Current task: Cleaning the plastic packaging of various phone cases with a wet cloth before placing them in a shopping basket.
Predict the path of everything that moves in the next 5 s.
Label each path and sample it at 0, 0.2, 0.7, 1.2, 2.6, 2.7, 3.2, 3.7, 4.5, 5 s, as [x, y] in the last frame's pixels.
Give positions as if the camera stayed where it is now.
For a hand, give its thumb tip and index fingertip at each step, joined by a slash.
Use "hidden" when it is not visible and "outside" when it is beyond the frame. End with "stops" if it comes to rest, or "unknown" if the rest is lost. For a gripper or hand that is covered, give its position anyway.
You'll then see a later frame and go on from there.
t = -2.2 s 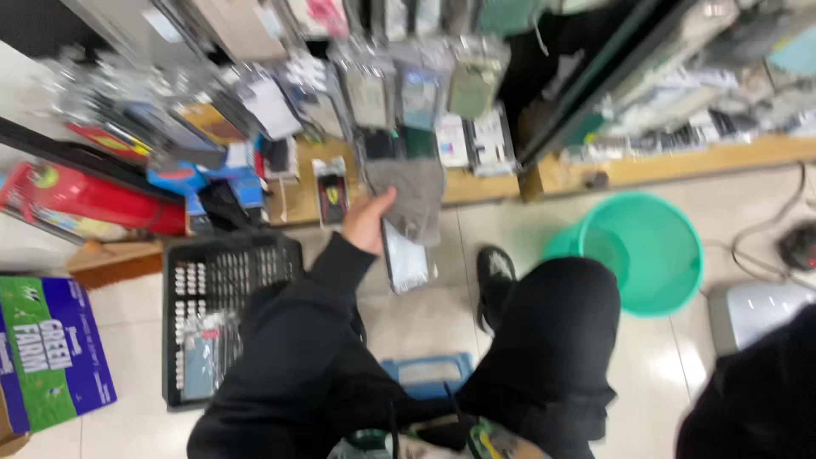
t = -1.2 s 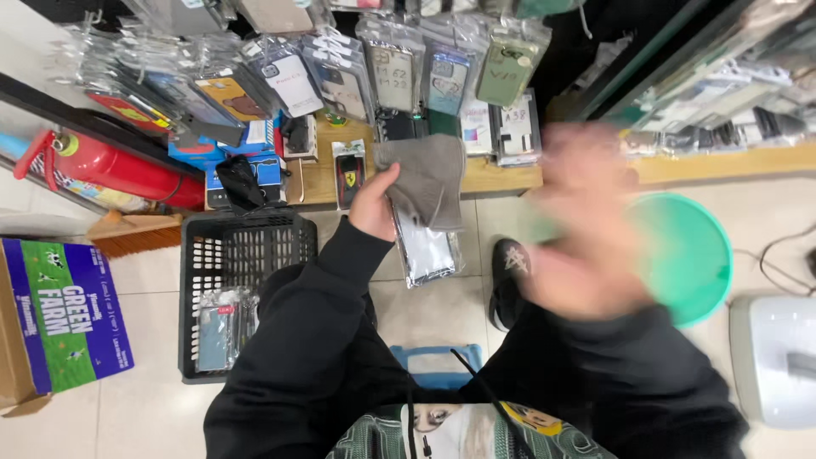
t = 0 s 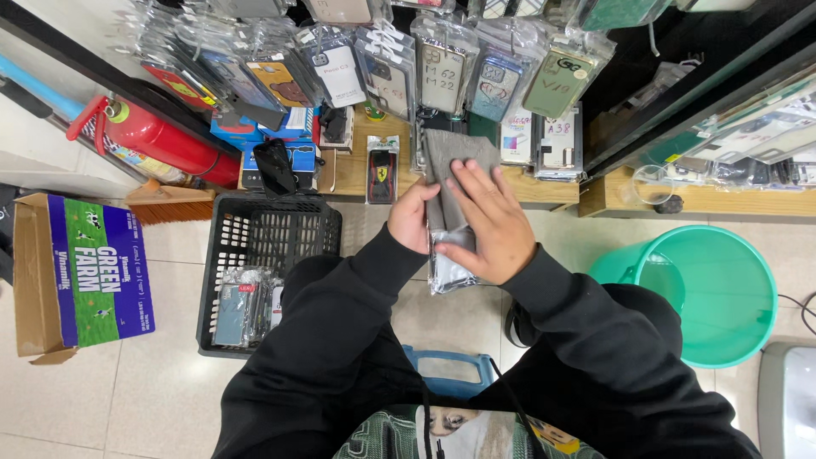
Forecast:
grey cleaning cloth: [458, 176] [464, 182] [554, 154] [461, 195] [490, 194] [508, 177] [521, 181] [484, 188] [524, 186] [470, 210]
black phone case with white insert in clear bag: [450, 255] [455, 258] [445, 223] [460, 261] [466, 257] [473, 251] [463, 242] [457, 262] [434, 207] [436, 206]
left hand: [443, 180]/[450, 167] [462, 199]/[471, 166] [447, 213]/[461, 154] [469, 219]/[479, 185] [475, 238]/[498, 180] [469, 246]/[485, 182] [450, 236]/[480, 166] [449, 247]/[466, 200] [421, 176]/[420, 133] [432, 164]/[440, 148]
right hand: [432, 249]/[445, 184] [441, 228]/[457, 169] [590, 134]/[558, 109] [459, 236]/[443, 195] [487, 196]/[479, 155] [507, 181]/[499, 143] [536, 153]/[522, 144] [481, 231]/[457, 195] [540, 196]/[519, 221] [456, 240]/[462, 182]

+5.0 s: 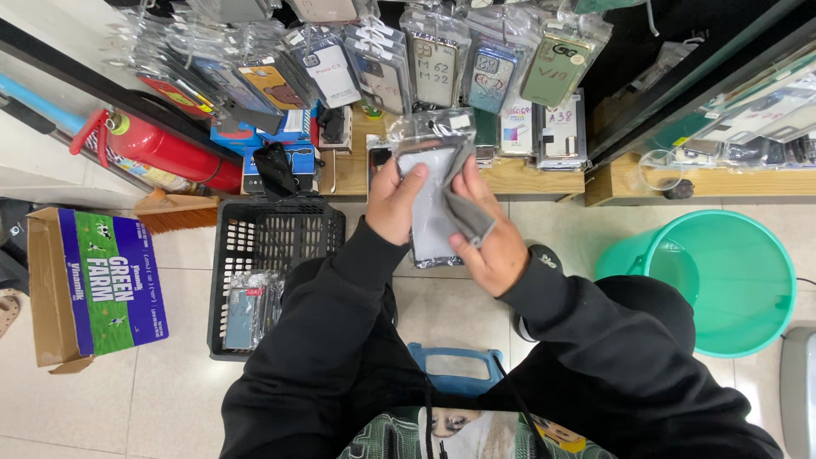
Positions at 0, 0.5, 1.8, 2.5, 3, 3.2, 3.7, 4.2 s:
grey cleaning cloth: [465, 204] [519, 157] [510, 168] [491, 208] [522, 178] [520, 190] [555, 206] [472, 212]
black phone case with white insert in clear bag: [431, 201] [477, 232] [491, 245] [469, 252] [444, 210] [432, 213] [474, 217] [466, 177]
left hand: [425, 159]/[433, 142] [479, 210]/[488, 183] [486, 215]/[498, 177] [477, 234]/[495, 184] [438, 225]/[451, 160] [418, 191]/[425, 159] [462, 232]/[453, 202] [422, 205]/[463, 193]
right hand: [452, 236]/[455, 176] [524, 168]/[514, 136] [502, 185]/[502, 122] [501, 257]/[464, 188] [556, 162]/[540, 168] [558, 176]/[549, 170] [584, 209]/[551, 181] [438, 278]/[429, 216]

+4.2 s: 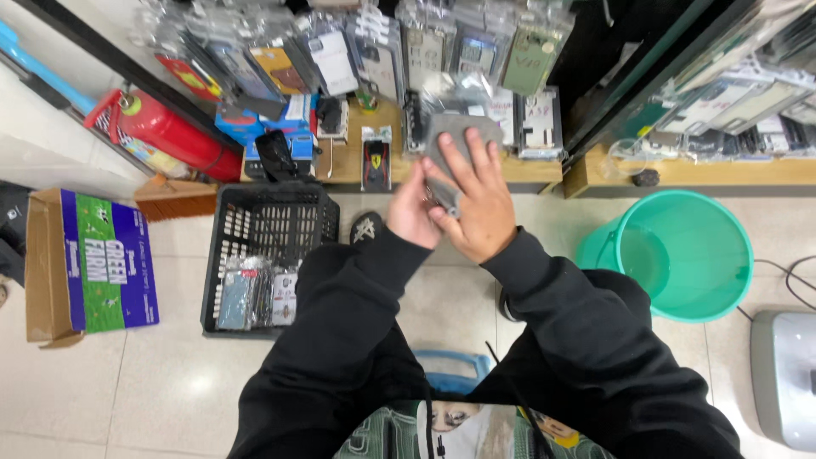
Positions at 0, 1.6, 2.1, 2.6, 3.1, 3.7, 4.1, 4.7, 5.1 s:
grey cleaning cloth: [459, 153] [622, 252] [528, 228] [513, 215] [528, 147] [530, 94] [480, 98] [429, 168] [481, 168]
black phone case with white insert in clear bag: [454, 128] [307, 293] hidden hidden hidden hidden hidden hidden hidden
packaged Ferrari logo phone case: [375, 162] [375, 162] [376, 165] [380, 157] [428, 111] [432, 105] [460, 158] [417, 98] [397, 100]
left hand: [416, 152]/[451, 144] [309, 310]/[289, 297] [374, 182]/[356, 187] [380, 192]/[379, 180] [420, 170]/[424, 124] [434, 157]/[418, 98] [469, 179]/[481, 116] [393, 119]/[409, 95] [379, 104]/[390, 81]
right hand: [429, 213]/[422, 159] [647, 261]/[654, 240] [555, 208]/[562, 236] [543, 195]/[533, 211] [551, 99]/[551, 121] [563, 70]/[538, 67] [462, 133]/[460, 70] [413, 222]/[395, 183] [511, 126]/[511, 152]

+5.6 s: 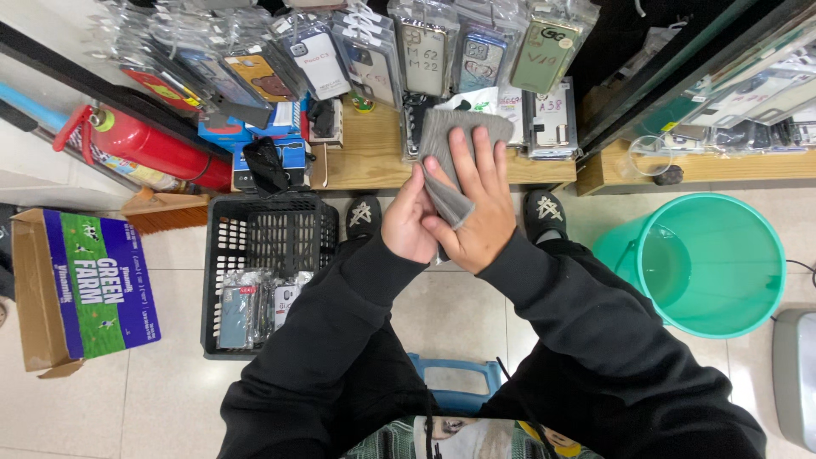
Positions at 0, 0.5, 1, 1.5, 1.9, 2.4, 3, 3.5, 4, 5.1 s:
grey cleaning cloth: [459, 159] [440, 199] [471, 211] [477, 201] [489, 179] [483, 191] [449, 227] [504, 157] [479, 178] [444, 180]
packaged Ferrari logo phone case: [459, 147] [429, 138] [373, 129] [398, 154] [395, 154] [396, 150] [392, 153] [412, 160] [428, 164] [446, 136]
left hand: [417, 166]/[459, 148] [404, 156]/[413, 125] [338, 119]/[339, 91] [446, 165]/[431, 152] [444, 171]/[427, 152] [443, 170]/[426, 150] [433, 165]/[416, 148] [441, 196]/[423, 153] [437, 202]/[423, 150] [394, 162]/[443, 148]
right hand: [420, 223]/[423, 157] [417, 259]/[401, 213] [491, 201]/[482, 210] [505, 160]/[502, 179] [494, 150]/[489, 159] [467, 148]/[470, 131] [442, 189]/[433, 185] [520, 128]/[516, 127] [459, 203]/[453, 157] [414, 237]/[409, 178]

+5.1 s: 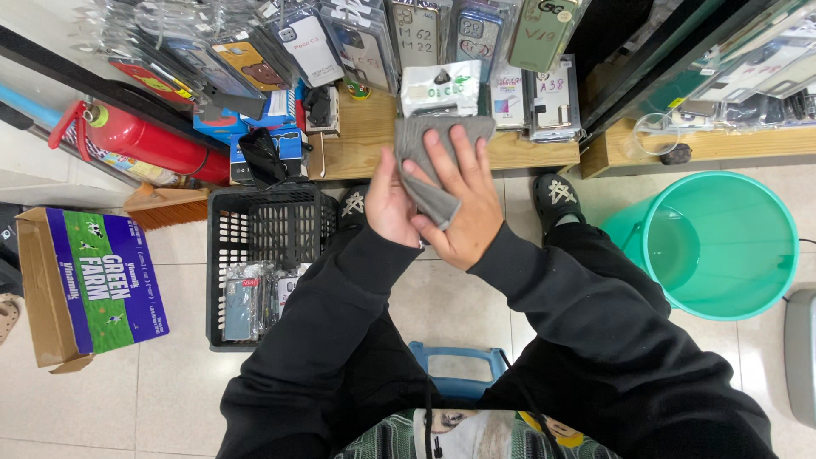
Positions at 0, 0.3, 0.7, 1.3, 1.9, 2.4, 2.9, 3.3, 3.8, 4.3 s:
grey cleaning cloth: [439, 163] [419, 189] [411, 216] [431, 158] [398, 248] [398, 233] [424, 210] [491, 170] [461, 147] [417, 212]
packaged Ferrari logo phone case: [440, 117] [400, 122] [341, 127] [433, 217] [366, 158] [352, 148] [347, 142] [378, 137] [458, 116] [366, 135]
left hand: [387, 146]/[438, 130] [360, 140]/[409, 118] [305, 122]/[326, 94] [413, 156]/[418, 134] [339, 138]/[382, 135] [305, 141]/[362, 113] [310, 130]/[369, 99] [362, 134]/[391, 97] [410, 169]/[433, 150] [357, 131]/[372, 99]
right hand: [410, 223]/[403, 162] [405, 244]/[388, 197] [428, 242]/[403, 213] [439, 202]/[410, 154] [420, 308]/[381, 267] [400, 280]/[382, 236] [420, 234]/[410, 193] [503, 162]/[498, 171] [422, 223]/[425, 145] [414, 269]/[391, 228]

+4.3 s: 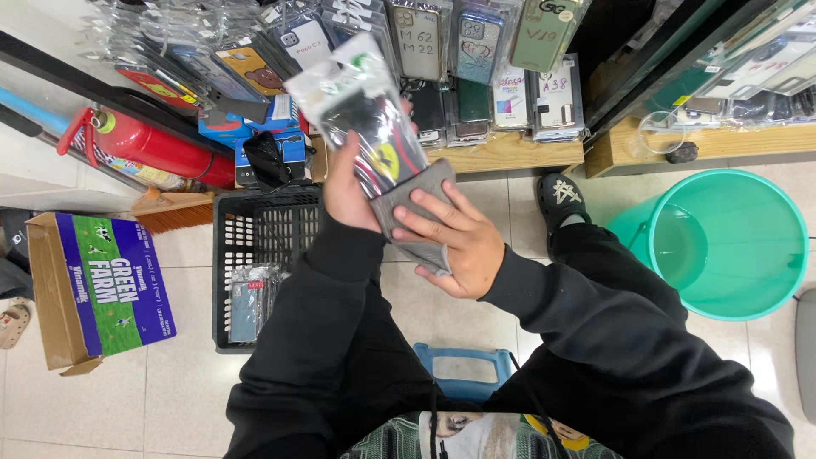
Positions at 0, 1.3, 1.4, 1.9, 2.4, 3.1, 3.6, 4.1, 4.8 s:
grey cleaning cloth: [418, 214] [464, 169] [477, 165] [524, 139] [468, 172] [494, 160] [457, 182] [465, 191] [513, 152]
packaged Ferrari logo phone case: [367, 138] [435, 213] [439, 212] [443, 195] [434, 201] [454, 189] [441, 241] [444, 220] [447, 190]
left hand: [358, 134]/[372, 102] [455, 205]/[463, 184] [452, 199]/[459, 170] [449, 195]/[452, 181] [459, 205]/[468, 185] [459, 209]/[464, 171] [461, 200]/[473, 178] [461, 215]/[472, 189] [448, 203]/[449, 150]
right hand: [417, 272]/[393, 230] [477, 215]/[446, 178] [495, 202]/[461, 168] [522, 180]/[507, 126] [443, 213]/[430, 169] [500, 149]/[479, 156] [438, 239]/[414, 180] [440, 237]/[419, 186] [534, 128]/[499, 129]

